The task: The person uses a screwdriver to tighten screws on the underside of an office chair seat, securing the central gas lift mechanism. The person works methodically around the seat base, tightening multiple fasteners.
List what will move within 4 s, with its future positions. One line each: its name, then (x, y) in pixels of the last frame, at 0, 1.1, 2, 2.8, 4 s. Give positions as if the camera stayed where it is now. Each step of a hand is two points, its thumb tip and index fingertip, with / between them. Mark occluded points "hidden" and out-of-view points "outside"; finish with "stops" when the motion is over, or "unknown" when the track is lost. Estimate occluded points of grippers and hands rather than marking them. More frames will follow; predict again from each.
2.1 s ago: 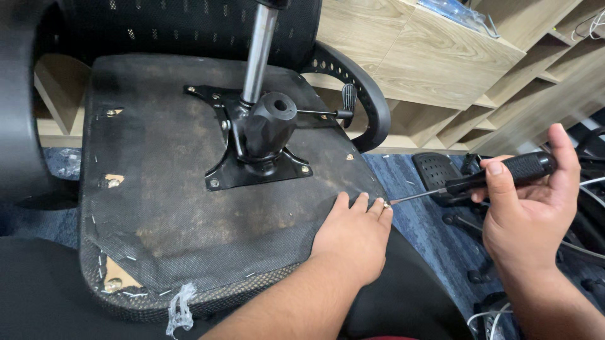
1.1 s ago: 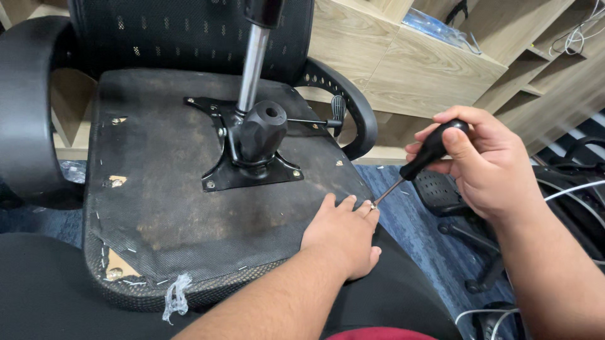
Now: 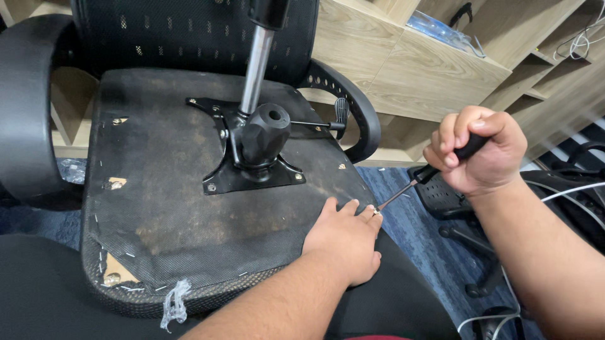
black-handled screwdriver: (433, 170) (430, 178) (435, 179) (421, 164) (429, 171)
left hand: (377, 258)/(375, 215) (374, 259)/(376, 217) (380, 234)/(366, 220) (379, 236)/(365, 222) (376, 237)/(366, 223)
right hand: (483, 122)/(468, 149) (478, 124)/(468, 143) (502, 137)/(487, 166) (463, 104)/(457, 136) (478, 109)/(466, 131)

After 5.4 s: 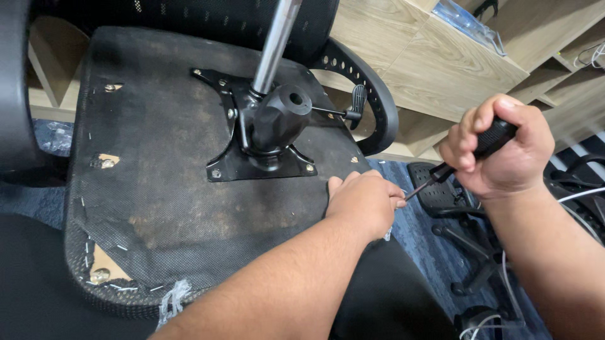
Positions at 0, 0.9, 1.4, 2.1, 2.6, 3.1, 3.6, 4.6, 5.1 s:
black-handled screwdriver: (448, 168) (457, 175) (464, 187) (465, 183) (462, 176) (461, 179) (465, 181) (458, 181) (468, 190)
left hand: (403, 203)/(401, 203) (380, 184)/(382, 188) (382, 183)/(383, 189) (381, 184)/(383, 191) (381, 185)/(382, 191) (379, 184)/(380, 190) (380, 185)/(382, 192) stops
right hand: (506, 103)/(491, 136) (523, 111)/(510, 143) (553, 140)/(527, 170) (565, 137)/(530, 171) (544, 125)/(521, 160) (542, 124)/(520, 154) (558, 136)/(526, 169) (534, 119)/(516, 140) (567, 155)/(533, 181)

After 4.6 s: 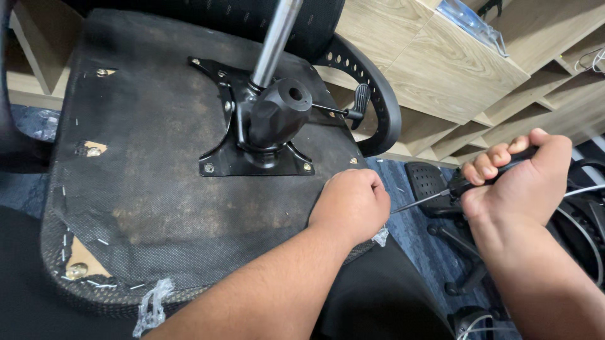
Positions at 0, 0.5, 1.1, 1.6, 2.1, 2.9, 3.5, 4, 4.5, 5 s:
black-handled screwdriver: (460, 187) (470, 197) (467, 193) (461, 183) (454, 181) (468, 193) (468, 192) (466, 188) (461, 190) (460, 193)
right hand: (544, 125)/(524, 146) (578, 164)/(540, 190) (571, 159)/(532, 185) (546, 126)/(512, 168) (537, 119)/(510, 156) (574, 155)/(539, 190) (575, 148)/(542, 185) (564, 139)/(533, 178) (550, 142)/(526, 170) (547, 137)/(524, 164)

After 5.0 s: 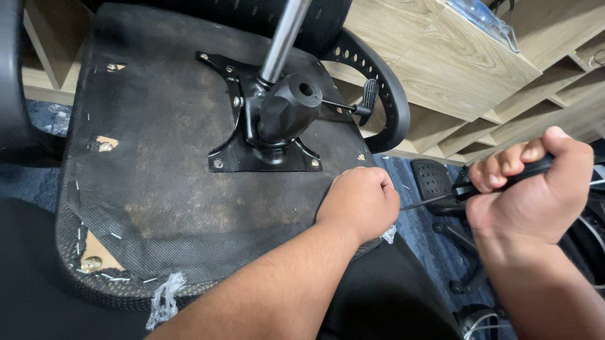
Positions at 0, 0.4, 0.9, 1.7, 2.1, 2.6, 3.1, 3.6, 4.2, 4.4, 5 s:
black-handled screwdriver: (470, 189) (464, 183) (465, 173) (459, 173) (459, 173) (454, 169) (459, 169) (459, 171) stops
left hand: (387, 190)/(389, 197) (387, 192)/(389, 198) (445, 188)/(435, 191) (433, 192)/(431, 198) (431, 192)/(431, 199) (428, 190)/(427, 198) (428, 192)/(430, 200) (430, 195)/(431, 202) (429, 196)/(431, 206) (428, 196)/(428, 207) (427, 198)/(427, 209)
right hand: (562, 133)/(537, 160) (553, 115)/(531, 137) (579, 103)/(520, 133) (524, 104)/(516, 150) (539, 100)/(516, 128) (551, 93)/(511, 143) (549, 91)/(508, 128) (530, 101)/(516, 135) (547, 100)/(524, 150) (549, 94)/(523, 127) (561, 85)/(539, 151)

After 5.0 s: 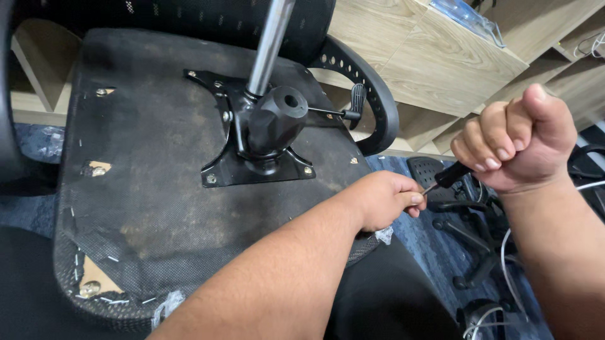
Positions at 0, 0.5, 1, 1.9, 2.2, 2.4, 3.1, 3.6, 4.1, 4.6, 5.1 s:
left hand: (421, 198)/(422, 209) (417, 200)/(419, 209) (418, 197)/(417, 208) (412, 200)/(414, 210) (412, 200)/(413, 211) (414, 201)/(415, 211) (412, 199)/(410, 214) (410, 202)/(407, 217) (402, 196)/(415, 202) (379, 179)/(392, 179) (381, 174)/(382, 179)
right hand: (541, 83)/(524, 149) (525, 109)/(504, 134) (514, 98)/(494, 130) (523, 92)/(489, 125) (541, 105)/(497, 131) (542, 110)/(504, 142) (510, 142)/(497, 123) (520, 157)/(500, 123) (508, 155)/(497, 129) (517, 151)/(500, 124) (508, 151)/(501, 125)

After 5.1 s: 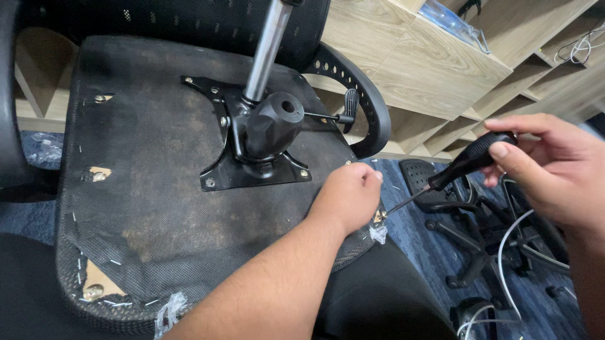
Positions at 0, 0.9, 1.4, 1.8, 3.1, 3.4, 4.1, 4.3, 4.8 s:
left hand: (377, 173)/(378, 178) (355, 186)/(342, 194) (360, 181)/(342, 197) (363, 182)/(343, 202) (370, 192)/(350, 201) stops
right hand: (498, 149)/(490, 124) (501, 146)/(500, 124) (497, 145)/(496, 122) (507, 149)/(511, 129) (491, 147)/(490, 118) (488, 146)/(490, 111) (506, 147)/(506, 125) (495, 138)/(507, 125) (504, 138)/(504, 120)

